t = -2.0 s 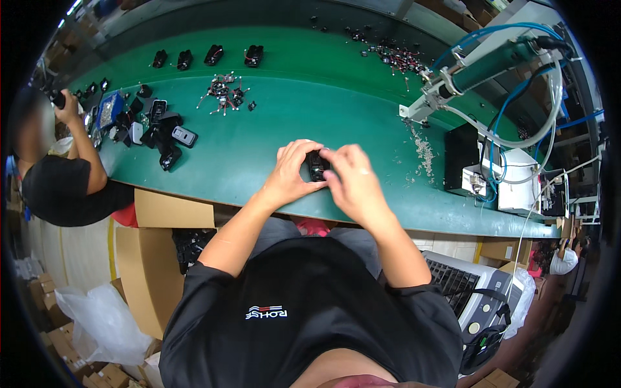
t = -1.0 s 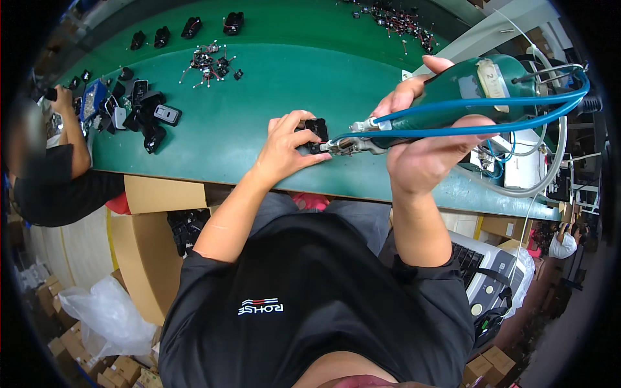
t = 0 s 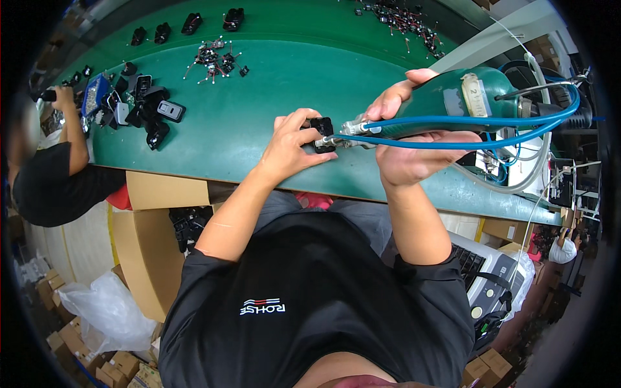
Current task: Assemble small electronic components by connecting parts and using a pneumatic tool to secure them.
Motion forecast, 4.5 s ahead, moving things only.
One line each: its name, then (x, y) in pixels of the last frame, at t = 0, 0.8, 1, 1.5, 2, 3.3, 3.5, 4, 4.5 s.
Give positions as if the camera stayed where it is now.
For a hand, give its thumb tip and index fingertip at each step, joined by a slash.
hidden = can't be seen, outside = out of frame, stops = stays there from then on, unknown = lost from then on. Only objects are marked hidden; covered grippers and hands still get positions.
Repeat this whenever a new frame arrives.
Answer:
black plastic housing: (322, 135) (323, 134) (323, 134) (322, 138) (322, 142) (241, 18) (219, 21) stops
green pneumatic screwdriver: (444, 107) (443, 112) (441, 112) (485, 108) (427, 102) (538, 86) stops
bunch of small wired components: (400, 17) (400, 17) (400, 17) (400, 17) (400, 17) (400, 17) (400, 17) (373, 15) (349, 5)
left hand: (330, 160)/(322, 141) (330, 159)/(321, 143) (331, 159)/(322, 143) (331, 160)/(325, 119) (330, 164)/(327, 121) (243, 29)/(246, 4) outside outside outside
right hand: (487, 157)/(414, 67) (485, 166)/(408, 69) (481, 165)/(402, 72) (547, 185)/(475, 46) (468, 150)/(384, 69) (521, 162)/(549, 165) (341, 50)/(370, 25) (423, 26)/(429, 38) outside

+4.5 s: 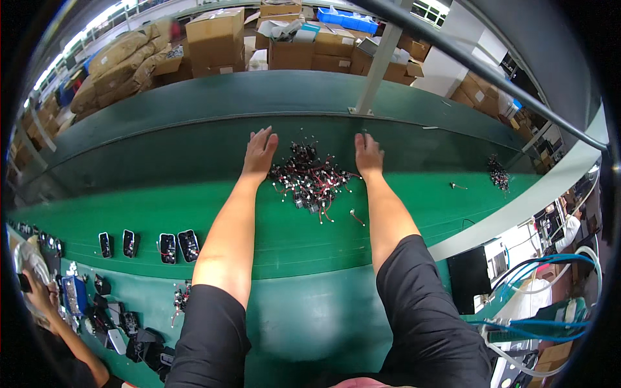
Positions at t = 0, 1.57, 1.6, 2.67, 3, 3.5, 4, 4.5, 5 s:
bunch of small wired components: (310, 178) (216, 298) (216, 305) (212, 310) stops
black plastic housing: (174, 356) (174, 356) (174, 356) (174, 356) (178, 340) outside outside outside outside
small black wired component: hidden hidden hidden hidden hidden (266, 304) (320, 333) (332, 337) (332, 340)
left hand: (271, 136)/(267, 130) (192, 277)/(193, 265) (189, 287)/(187, 271) (182, 365)/(173, 358) (184, 343)/(179, 327) outside/(185, 373) outside/(277, 385) outside/(281, 366) outside/(276, 371)
right hand: (352, 138)/(360, 134) (214, 257)/(207, 248) (212, 258)/(207, 248) (238, 255)/(252, 251) (266, 279)/(262, 265) (262, 312)/(259, 296) (333, 333)/(327, 332) (346, 333)/(343, 326) (342, 338)/(332, 337)

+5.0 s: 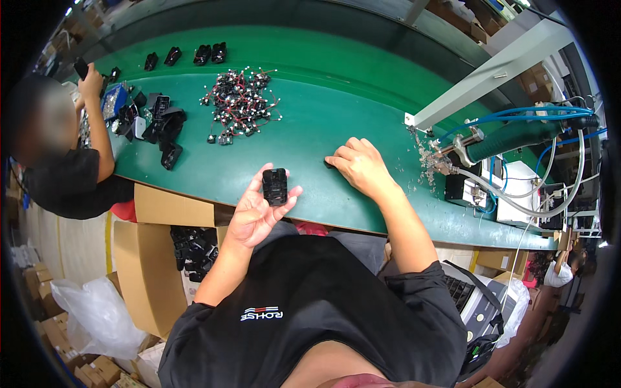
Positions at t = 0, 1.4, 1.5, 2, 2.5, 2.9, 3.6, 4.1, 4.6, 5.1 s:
green pneumatic screwdriver: (509, 138) (509, 138) (509, 138) (509, 138) (452, 129) (450, 152) (427, 154) (476, 147) (420, 141) (412, 125)
black plastic housing: (275, 186) (313, 183) (316, 180) (329, 171) (331, 175) (329, 174) (330, 174) (332, 176) stops
small black wired component: (329, 163) (313, 190) (317, 187) (329, 178) (330, 182) hidden hidden hidden hidden hidden
left hand: (263, 203)/(270, 164) (317, 202)/(316, 159) (318, 196)/(321, 157) (332, 191)/(330, 166) (332, 197)/(330, 179) (334, 197)/(328, 181) (332, 196)/(334, 175) (335, 196)/(335, 156) (335, 198)/(337, 150) (334, 199)/(335, 151)
right hand: (338, 165)/(330, 160) (319, 193)/(318, 186) (325, 192)/(322, 181) (526, 164)/(540, 140) (491, 127)/(454, 91) (495, 191)/(428, 110) (457, 193)/(400, 122) (526, 202)/(463, 91) (452, 177)/(386, 109) (454, 159)/(388, 100)

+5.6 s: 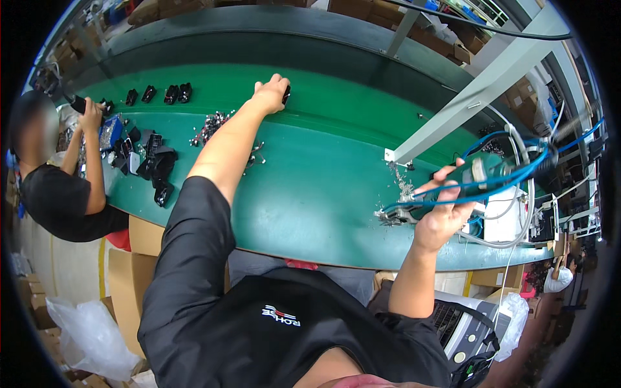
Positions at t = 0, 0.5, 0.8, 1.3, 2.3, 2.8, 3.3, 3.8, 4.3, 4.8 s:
green pneumatic screwdriver: (466, 182) (460, 147) (460, 147) (460, 147) (460, 147) (460, 147) (460, 147) (460, 147) (460, 147) (472, 170)
black plastic housing: (284, 94) (262, 97) stops
black plastic housing: (163, 194) (163, 194) (163, 194) (172, 188) (266, 228) (260, 230) (279, 226) (294, 228) (308, 220) (315, 210)
small black wired component: hidden hidden hidden (225, 170) (304, 224) (303, 221) (312, 218) (297, 238) (310, 226) (314, 218)
left hand: (283, 106)/(290, 84) (178, 163)/(173, 149) (175, 203)/(161, 189) (188, 187)/(166, 179) (252, 228)/(267, 201) (277, 250)/(259, 208) (296, 246)/(281, 208) (301, 243)/(296, 207) (309, 235)/(311, 201) (317, 230)/(314, 213)
right hand: (455, 184)/(471, 160) (273, 179)/(273, 173) (229, 191)/(233, 177) (222, 179)/(235, 172) (319, 229)/(321, 222) (298, 224)/(307, 219) (316, 223)/(316, 217) (302, 240)/(302, 236) (319, 231)/(311, 219) (506, 161)/(492, 133)

